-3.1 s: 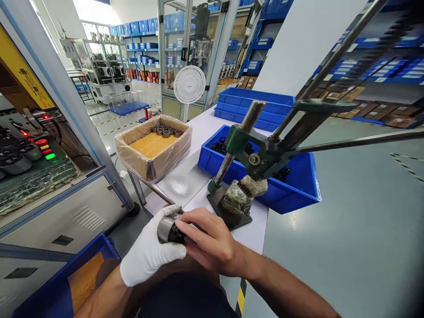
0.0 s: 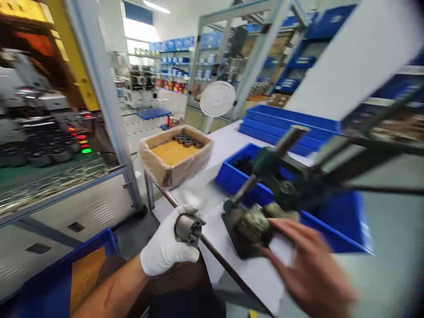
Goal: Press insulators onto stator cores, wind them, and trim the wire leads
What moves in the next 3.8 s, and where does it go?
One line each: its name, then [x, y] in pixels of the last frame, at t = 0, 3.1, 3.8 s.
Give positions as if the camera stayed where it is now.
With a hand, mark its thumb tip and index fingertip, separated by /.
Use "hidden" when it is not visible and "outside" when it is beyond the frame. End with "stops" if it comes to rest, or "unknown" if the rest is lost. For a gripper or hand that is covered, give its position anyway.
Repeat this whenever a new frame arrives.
steel stator core: [187, 229] [264, 218] [264, 223]
black plastic insulator: [266, 235] [266, 215] [268, 219]
press lever with red knob: [381, 189] outside [349, 235]
left hand: [199, 270]/[196, 216] [274, 233]/[271, 208] [278, 235]/[270, 206]
right hand: [254, 240]/[257, 220] outside [308, 233]/[320, 256]

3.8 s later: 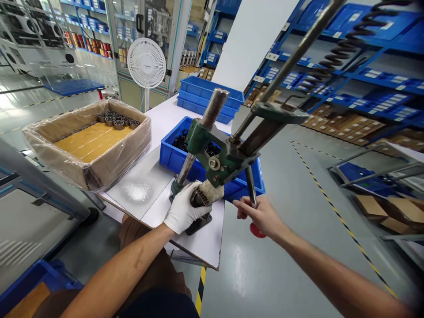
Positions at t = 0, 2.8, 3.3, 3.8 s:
steel stator core: hidden hidden [98, 122] [52, 281]
press lever with red knob: [251, 190] hidden hidden [261, 170]
left hand: [210, 208]/[202, 182] [138, 133]/[137, 130] [108, 128]/[107, 117] [10, 267]/[78, 236]

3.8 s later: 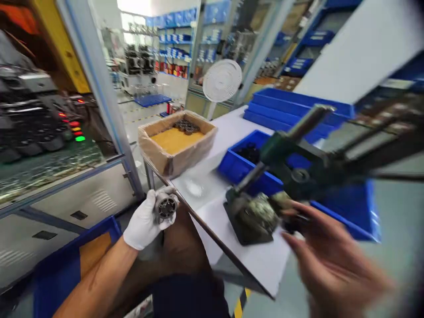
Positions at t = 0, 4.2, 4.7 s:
steel stator core: [165, 208] [179, 240] [182, 234]
black plastic insulator: [295, 223] [169, 232] [172, 226]
left hand: [154, 190]/[175, 192] [173, 240]/[189, 218] [182, 234]/[194, 215]

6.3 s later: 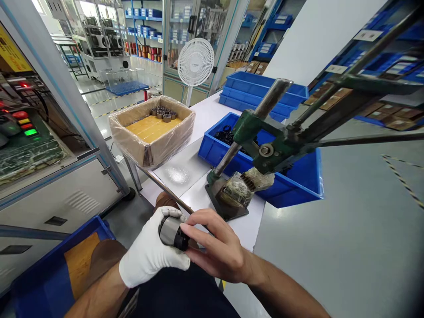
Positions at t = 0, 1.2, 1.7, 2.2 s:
steel stator core: [170, 231] [182, 169] [205, 176] [239, 184]
black plastic insulator: [182, 238] [183, 168] [207, 174] [241, 180]
press lever with red knob: [371, 140] [371, 140] [413, 162] outside
left hand: [190, 265]/[178, 217] [189, 173]/[186, 164] [213, 186]/[209, 168] [253, 195]/[246, 177]
right hand: [186, 245]/[182, 227] [333, 184]/[388, 143] unknown

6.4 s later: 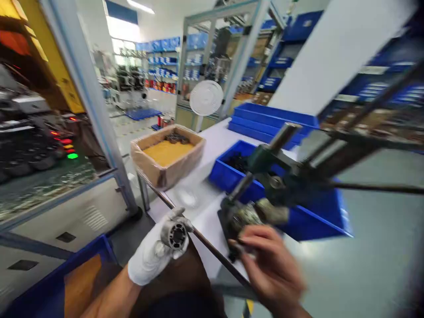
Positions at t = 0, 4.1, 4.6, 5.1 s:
steel stator core: [174, 235] [175, 250] [181, 231] [180, 245]
black plastic insulator: [236, 250] [167, 251] [171, 229] [172, 242]
left hand: [160, 251]/[183, 213] [188, 280]/[186, 231] [186, 254]/[185, 220] [200, 277]/[189, 229]

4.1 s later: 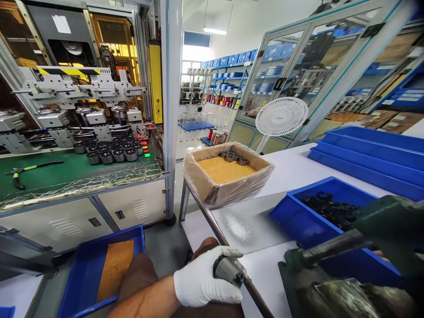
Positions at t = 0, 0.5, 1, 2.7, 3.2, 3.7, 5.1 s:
steel stator core: [227, 270] [238, 254] [237, 269] [256, 226] [354, 280] [373, 297] [262, 270]
black plastic insulator: [217, 266] [227, 246] [228, 261] hidden hidden hidden [250, 269]
black plastic insulator: hidden hidden [253, 283] [257, 225] [357, 279] [381, 295] [276, 270]
left hand: [244, 312]/[240, 256] [248, 282]/[242, 243] outside/[248, 257] [267, 234]/[266, 222] [371, 313]/[378, 274] outside/[383, 281] [272, 286]/[270, 255]

